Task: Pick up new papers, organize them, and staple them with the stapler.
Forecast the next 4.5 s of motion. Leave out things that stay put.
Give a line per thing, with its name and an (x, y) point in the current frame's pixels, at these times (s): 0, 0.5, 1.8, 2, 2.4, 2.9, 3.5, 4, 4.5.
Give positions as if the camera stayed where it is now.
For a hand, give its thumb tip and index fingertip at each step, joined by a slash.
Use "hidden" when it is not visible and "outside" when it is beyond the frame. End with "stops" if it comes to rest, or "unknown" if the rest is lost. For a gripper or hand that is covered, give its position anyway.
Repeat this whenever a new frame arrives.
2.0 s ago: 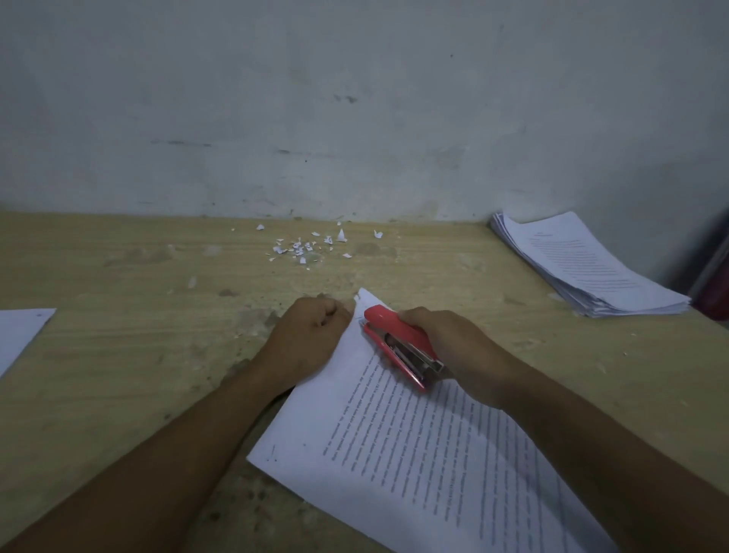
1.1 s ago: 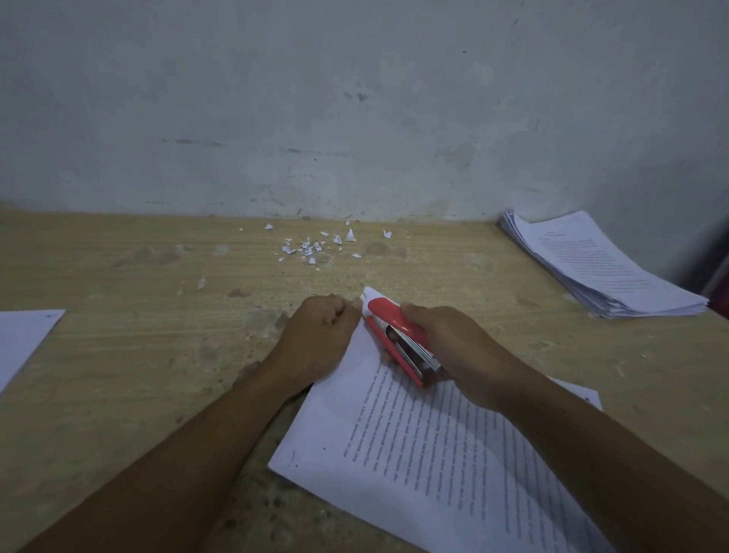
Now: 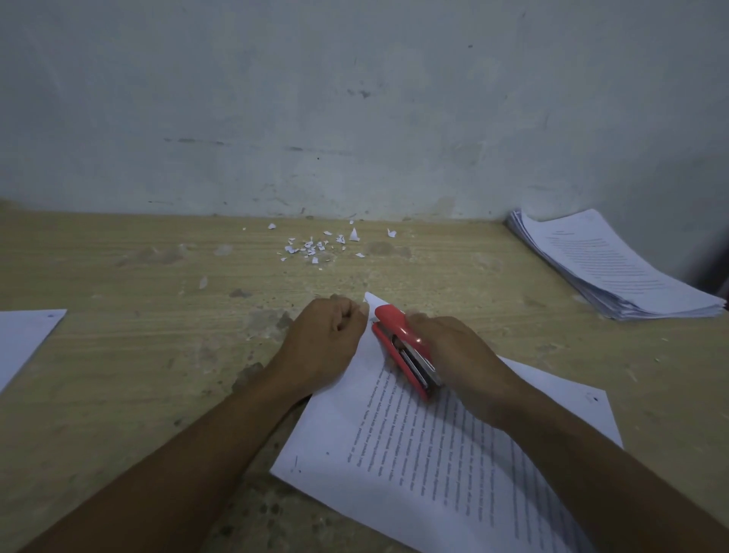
red stapler: (407, 349) (402, 349) (400, 340) (399, 341) (402, 344) (417, 349) (459, 287) (457, 297) (457, 297)
left hand: (362, 301)/(338, 334) (363, 302)/(344, 334) (365, 298)/(349, 337) (363, 299)/(350, 334) (364, 301)/(355, 336) (370, 300)/(355, 335) (373, 301)/(360, 332) (374, 297)/(367, 326) (366, 301)/(374, 327)
right hand: (411, 306)/(400, 351) (407, 302)/(388, 355) (379, 335)/(386, 336) (378, 335)/(381, 337) (382, 333)/(381, 347) (398, 327)/(378, 343) (451, 288)/(459, 280) (416, 285)/(413, 275) (372, 316)/(373, 312)

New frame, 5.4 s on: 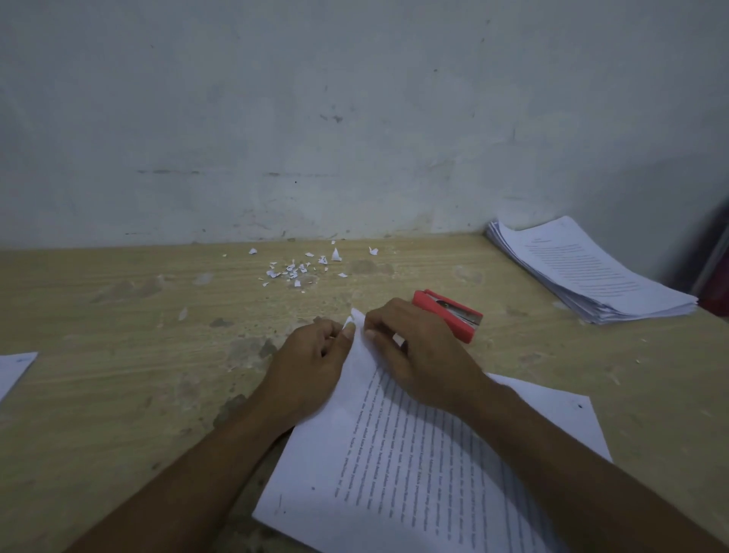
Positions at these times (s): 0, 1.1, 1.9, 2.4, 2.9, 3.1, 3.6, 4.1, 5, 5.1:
red stapler: (448, 315) (448, 315) (439, 307) (398, 277) (362, 281) (359, 282) (360, 288) (382, 275) (442, 287) (445, 289)
set of printed sheets: (437, 463) (427, 438) (443, 444) (445, 445) (438, 446) (437, 446) (435, 451) (441, 446) (448, 439) (448, 438)
left hand: (353, 324)/(354, 350) (354, 329)/(359, 330) (357, 333)/(352, 337) (354, 335)/(372, 334) (358, 336)/(377, 337) (360, 337)/(378, 336) (361, 337)/(379, 342) (358, 337)/(373, 331) (354, 335)/(360, 328) (354, 334)/(361, 330)
right hand: (373, 329)/(368, 334) (334, 243)/(337, 256) (416, 305)/(450, 307) (395, 241)/(375, 266) (365, 227)/(347, 286) (364, 229)/(346, 286) (367, 234)/(346, 290) (398, 238)/(366, 267) (436, 281)/(448, 277) (439, 280)/(443, 290)

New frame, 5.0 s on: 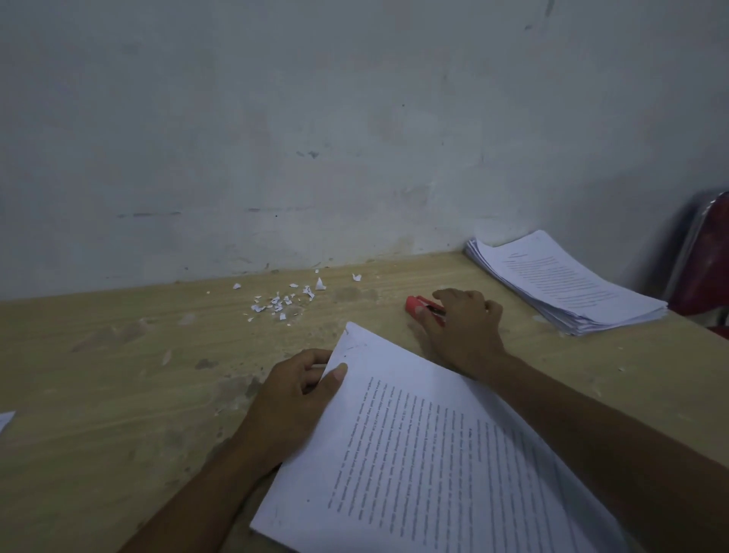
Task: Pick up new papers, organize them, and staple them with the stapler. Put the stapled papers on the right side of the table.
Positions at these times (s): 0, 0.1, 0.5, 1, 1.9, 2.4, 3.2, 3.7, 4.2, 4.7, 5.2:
set of printed sheets: (439, 470) (437, 468) (441, 457) (505, 375) (575, 267) (559, 282) (572, 279) stops
set of printed sheets with heading: (5, 418) (5, 418) (5, 418) (5, 418) (5, 418) (5, 418) (5, 418) (5, 418) (5, 418) outside outside
left hand: (340, 368)/(346, 360) (340, 367)/(347, 362) (339, 361)/(346, 346) (389, 326)/(386, 326) (554, 283)/(553, 279) (546, 287)/(529, 290) (542, 304)/(511, 278) (374, 357)/(352, 324) outside outside outside
right hand: (418, 306)/(431, 300) (421, 305)/(426, 315) (480, 385)/(474, 384) (582, 337)/(568, 334) (637, 256)/(622, 256) (600, 278)/(605, 276) (600, 298)/(599, 284) (401, 365)/(399, 346) (52, 474)/(72, 469) outside outside

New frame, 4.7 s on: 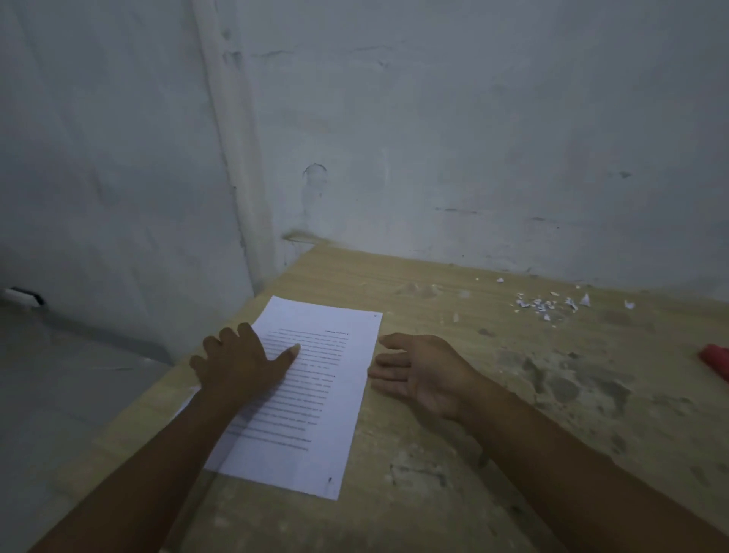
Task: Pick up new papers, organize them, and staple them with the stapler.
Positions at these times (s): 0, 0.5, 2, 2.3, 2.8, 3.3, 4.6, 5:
red stapler: (718, 360) (718, 360) (718, 360) (718, 360) (718, 360) (718, 360) (667, 342) (655, 340)
set of printed sheets with heading: (290, 391) (339, 420) outside outside outside outside outside outside
left hand: (297, 344)/(241, 339) (295, 340)/(299, 350) (686, 369)/(670, 358) (644, 332)/(651, 345) (648, 370)/(648, 382) (655, 388)/(668, 400) (650, 386)/(659, 397) (649, 387)/(654, 403)
right hand: (377, 344)/(375, 348) (398, 367)/(389, 359) outside outside outside outside (689, 296)/(643, 352) (682, 302)/(647, 351)

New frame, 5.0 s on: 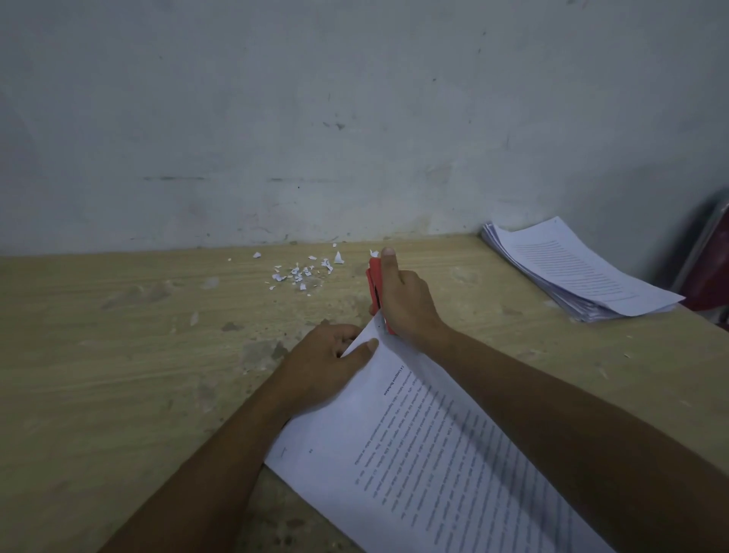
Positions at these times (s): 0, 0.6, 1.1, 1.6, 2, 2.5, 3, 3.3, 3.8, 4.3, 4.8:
red stapler: (376, 290) (408, 284) (449, 266) (455, 257) (452, 258) (462, 267) stops
set of printed sheets with heading: (444, 468) (450, 463) (449, 464) (448, 461) (444, 457) (436, 450) (429, 405) (436, 331) (484, 298) (550, 265) (542, 278)
left hand: (375, 339)/(383, 351) (376, 339)/(385, 345) (375, 339)/(385, 344) (374, 338)/(386, 341) (373, 336)/(386, 340) (373, 334)/(383, 336) (304, 264)/(365, 295) (413, 338)/(421, 318) (494, 301)/(499, 289) (572, 282)/(563, 277) (570, 266)/(551, 283)
right hand: (389, 248)/(373, 302) (419, 257)/(401, 284) (447, 262)/(459, 275) (452, 253)/(465, 261) (451, 253)/(461, 260) (447, 341)/(442, 335) (502, 340)/(490, 348) (547, 305)/(528, 304) (597, 314)/(591, 297) (652, 264)/(650, 258) (619, 273)/(631, 271)

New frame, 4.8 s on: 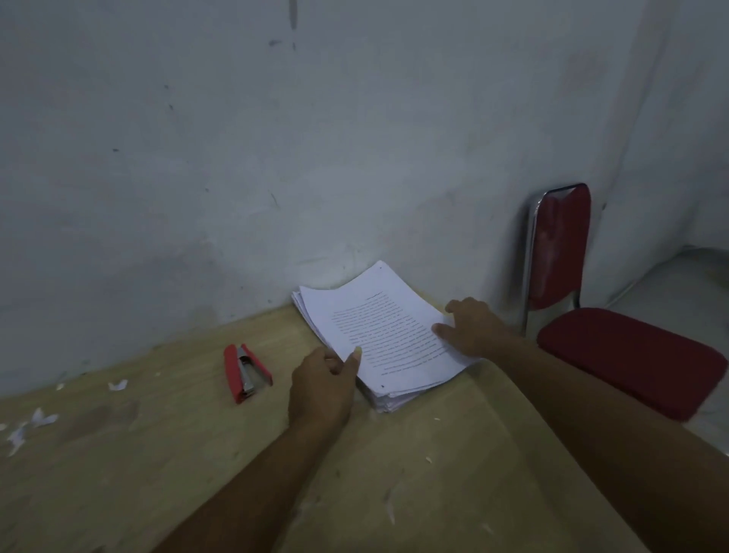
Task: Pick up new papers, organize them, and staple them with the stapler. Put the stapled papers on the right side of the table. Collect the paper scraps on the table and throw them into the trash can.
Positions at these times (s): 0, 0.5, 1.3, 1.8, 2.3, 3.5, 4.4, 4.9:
set of printed sheets with heading: (382, 331) (382, 330) (387, 310) stops
white paper scraps: (23, 429) (23, 429) (23, 429) (23, 429) (23, 429) (20, 474) outside outside
left hand: (358, 343)/(345, 368) (391, 361)/(372, 362) (259, 413)/(249, 410) outside outside outside outside outside
right hand: (433, 322)/(450, 311) (436, 330)/(454, 318) (343, 382)/(361, 350) outside/(45, 506) (29, 420)/(109, 380) outside outside outside

